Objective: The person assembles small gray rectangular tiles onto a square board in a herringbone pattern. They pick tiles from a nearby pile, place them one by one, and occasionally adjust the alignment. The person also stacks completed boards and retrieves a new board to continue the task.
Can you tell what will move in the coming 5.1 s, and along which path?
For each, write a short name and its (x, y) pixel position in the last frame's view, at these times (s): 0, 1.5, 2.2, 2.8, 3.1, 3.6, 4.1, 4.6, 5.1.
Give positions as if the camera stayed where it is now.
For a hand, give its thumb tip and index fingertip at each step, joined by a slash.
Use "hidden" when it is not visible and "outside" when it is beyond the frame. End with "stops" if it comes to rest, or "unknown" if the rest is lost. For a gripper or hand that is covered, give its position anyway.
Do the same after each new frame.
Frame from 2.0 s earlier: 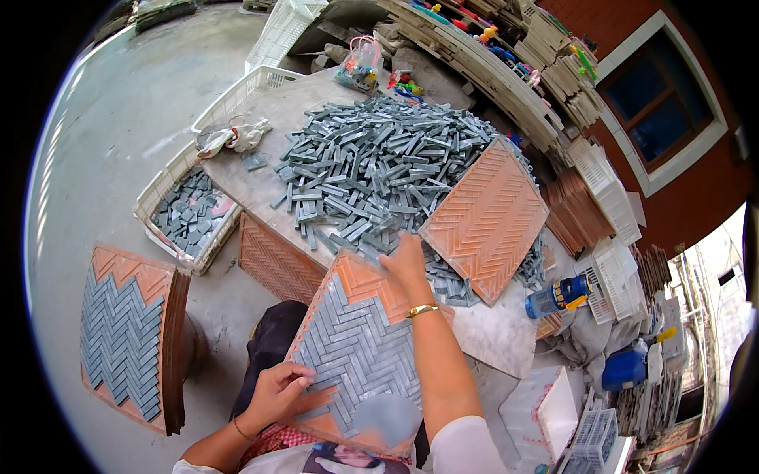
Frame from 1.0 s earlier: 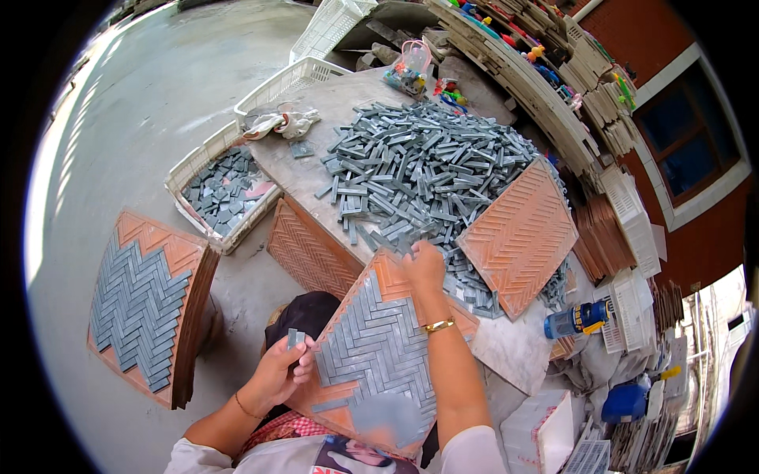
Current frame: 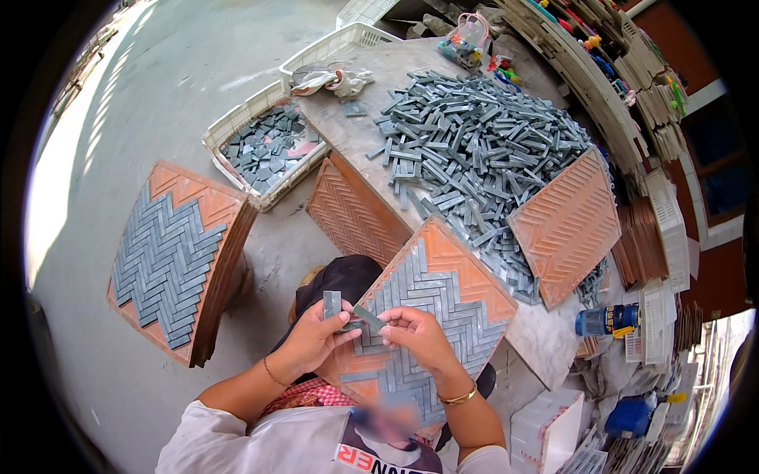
small handful of gray tiles: (333, 307) (327, 302) (314, 296) (316, 297) (318, 299) (330, 309) (315, 302) (306, 299) (318, 304)
gray rectangular tile: (369, 318) (378, 357) hidden hidden hidden hidden hidden hidden hidden
gray rectangular tile: hidden (341, 320) (354, 338) (350, 346) (349, 346) (350, 349) (350, 349) (342, 356) (342, 357)
left hand: (345, 314)/(349, 306) (332, 308)/(342, 300) (309, 284)/(331, 287) (314, 289)/(332, 289) (316, 291)/(334, 291) (327, 298)/(350, 298) (316, 294)/(339, 289) (310, 291)/(331, 284) (306, 280)/(345, 286)
right hand: (382, 332)/(378, 319) (376, 364)/(381, 354) (364, 350)/(365, 339) (346, 365)/(351, 350) (346, 370)/(349, 352) (359, 352)/(368, 325) (349, 370)/(347, 326) (348, 375)/(339, 337) (348, 354)/(341, 332)

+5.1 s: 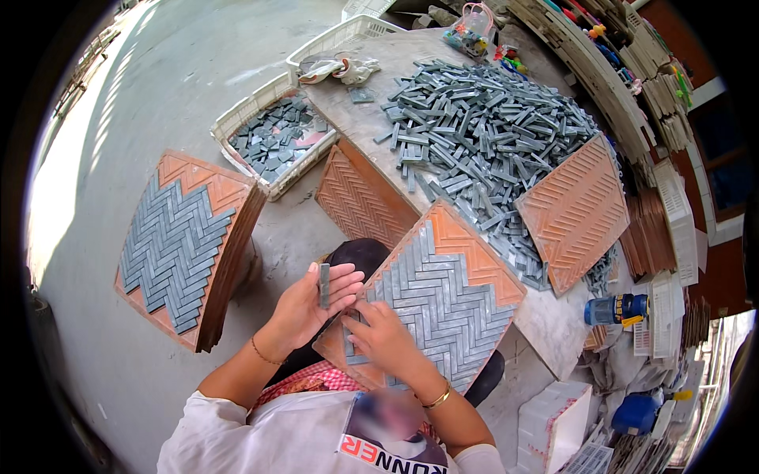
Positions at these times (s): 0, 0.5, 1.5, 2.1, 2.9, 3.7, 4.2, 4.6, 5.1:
orange herringbone board filled with gray tiles: (426, 303) (426, 303) (430, 306) (427, 308) (431, 313) (438, 314) (429, 312) (424, 309) (415, 307)
small handful of gray tiles: (325, 286) (380, 312) hidden hidden hidden hidden hidden hidden hidden
left hand: (313, 261)/(352, 267) (359, 298)/(396, 297) (336, 324)/(345, 314) (351, 376)/(366, 343) (431, 330)/(452, 297) (449, 393)/(476, 359) (436, 395)/(469, 366) (414, 290)/(421, 246) (341, 268)/(340, 253)
right hand: (355, 337)/(348, 315) (375, 323)/(381, 303) (386, 351)/(390, 341) (433, 336)/(436, 331) (487, 347)/(489, 344) (496, 377)/(493, 374) (475, 378)/(481, 368) (470, 374)/(477, 365) (485, 357)/(467, 343)

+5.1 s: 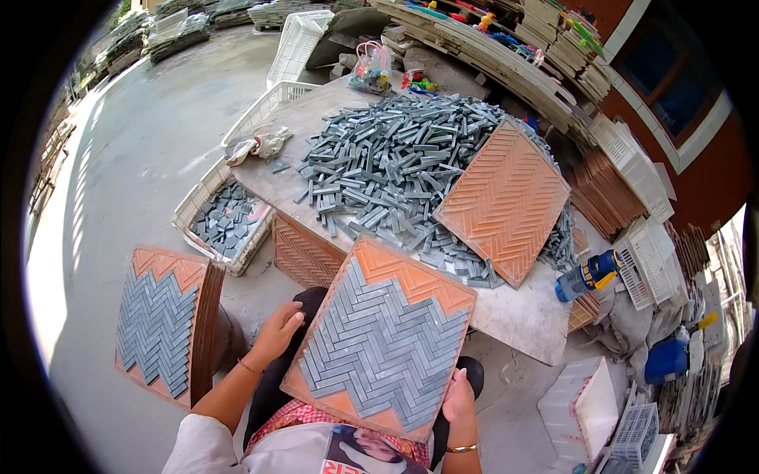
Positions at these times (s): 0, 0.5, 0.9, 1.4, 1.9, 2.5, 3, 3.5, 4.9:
orange herringbone board filled with gray tiles: (383, 339) (380, 340) (347, 283) (293, 332) (212, 320) (180, 325) (177, 326) (171, 325) (171, 333)
left hand: (299, 317)/(298, 306) (268, 358)/(302, 349) (251, 348)/(292, 318) (200, 359)/(226, 350) (162, 383)/(175, 362) (149, 390)/(166, 376) (160, 383)/(180, 404) (148, 386)/(150, 377) (147, 379)/(148, 373)
right hand: (462, 368)/(442, 359) (450, 368)/(437, 353) (416, 369)/(409, 329) (445, 331)/(406, 335) (296, 270)/(280, 272) (221, 256)/(216, 262) (219, 262)/(231, 279) (212, 269)/(213, 258) (248, 281)/(255, 259)

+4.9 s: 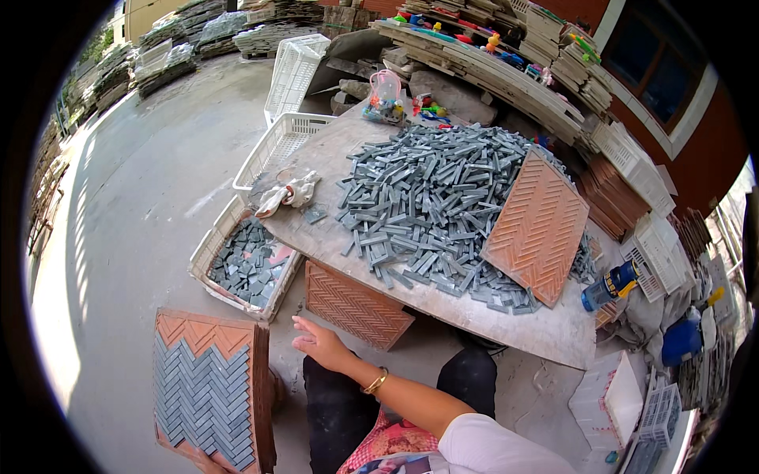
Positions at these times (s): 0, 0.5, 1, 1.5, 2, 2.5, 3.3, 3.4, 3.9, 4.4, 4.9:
empty orange herringbone board: (537, 225) (533, 228) (559, 239) (491, 345) (454, 379) (450, 377) (450, 354) stops
scooped bunch of gray tiles: hidden hidden hidden hidden hidden hidden hidden hidden (453, 216) (463, 227) (478, 232)
left hand: (190, 445)/(188, 437) (184, 417)/(176, 412) (255, 384)/(255, 373) (422, 365)/(418, 346) (393, 387)/(393, 370) (392, 373)/(395, 367) (423, 200)/(401, 169) (424, 195)/(404, 167) (439, 205)/(430, 177) (456, 226)/(448, 195) (484, 246)/(475, 213)
right hand: (296, 341)/(297, 316) (517, 280)/(504, 280) (538, 273)/(538, 279) (497, 420)/(480, 409) (488, 428)/(482, 419) (482, 429)/(476, 421) (464, 229)/(491, 221) (462, 227)/(491, 218) (469, 227)/(489, 211) (470, 231)/(486, 212) (481, 237)/(486, 215)

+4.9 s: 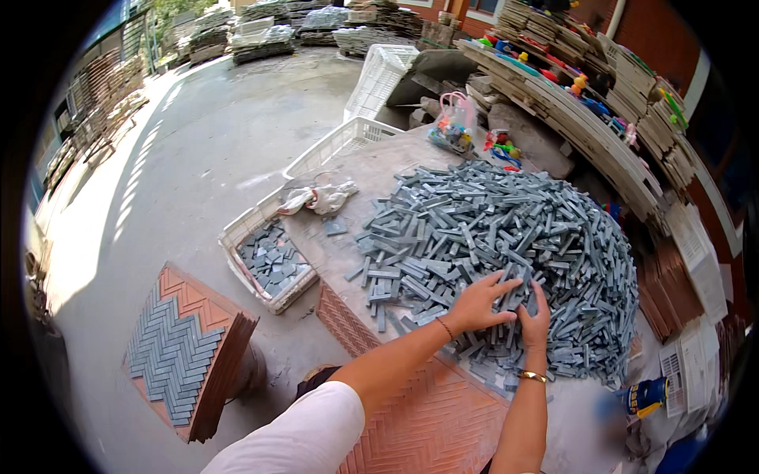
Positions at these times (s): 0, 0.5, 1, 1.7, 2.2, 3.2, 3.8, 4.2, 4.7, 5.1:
scooped bunch of gray tiles: (517, 299) (529, 311) (518, 340) (474, 399) (446, 425) (434, 424) stops
gray rectangular tile: hidden hidden hidden hidden hidden (405, 471) (403, 468) (406, 471) (353, 447) (376, 431)
left hand: (517, 318)/(521, 276) (525, 330)/(527, 285) (512, 348)/(525, 311) (480, 390)/(490, 366) (396, 458)/(412, 450) (321, 435)/(336, 430) (377, 471)/(387, 463) outside/(400, 466) (343, 452)/(347, 446) (358, 443)/(367, 428)
right hand: (520, 304)/(534, 281) (533, 312)/(542, 287) (518, 350)/(534, 319) (489, 373)/(495, 354) (429, 466)/(451, 444) outside outside/(432, 470) outside outside outside

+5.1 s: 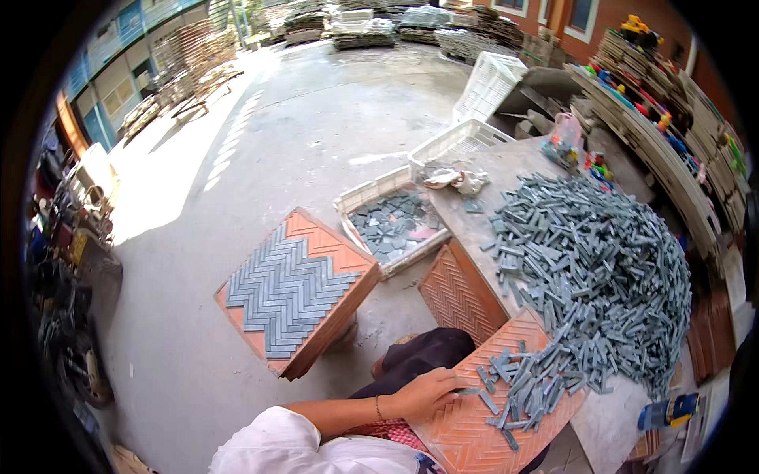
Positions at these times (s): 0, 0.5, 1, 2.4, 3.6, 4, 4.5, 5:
gray rectangular tile: (467, 391) (483, 409) (443, 406) (423, 405) (422, 409) (420, 398) (429, 400) (430, 403)
gray rectangular tile: (489, 403) (489, 403) (489, 403) (457, 422) (453, 424) (462, 428) (458, 420) (453, 418)
left hand: (453, 399)/(467, 383) (466, 410)/(469, 405) (431, 401)/(439, 390) (411, 409)/(420, 397) (409, 412)/(420, 401) (411, 401)/(418, 392) (418, 404)/(424, 393) (417, 408)/(424, 396)
right hand: outside/(539, 471) (521, 443)/(528, 431) (504, 451)/(515, 442) (447, 435)/(458, 424) (443, 437)/(457, 424) (454, 441)/(465, 429) (449, 434)/(461, 420) (441, 431)/(455, 417)

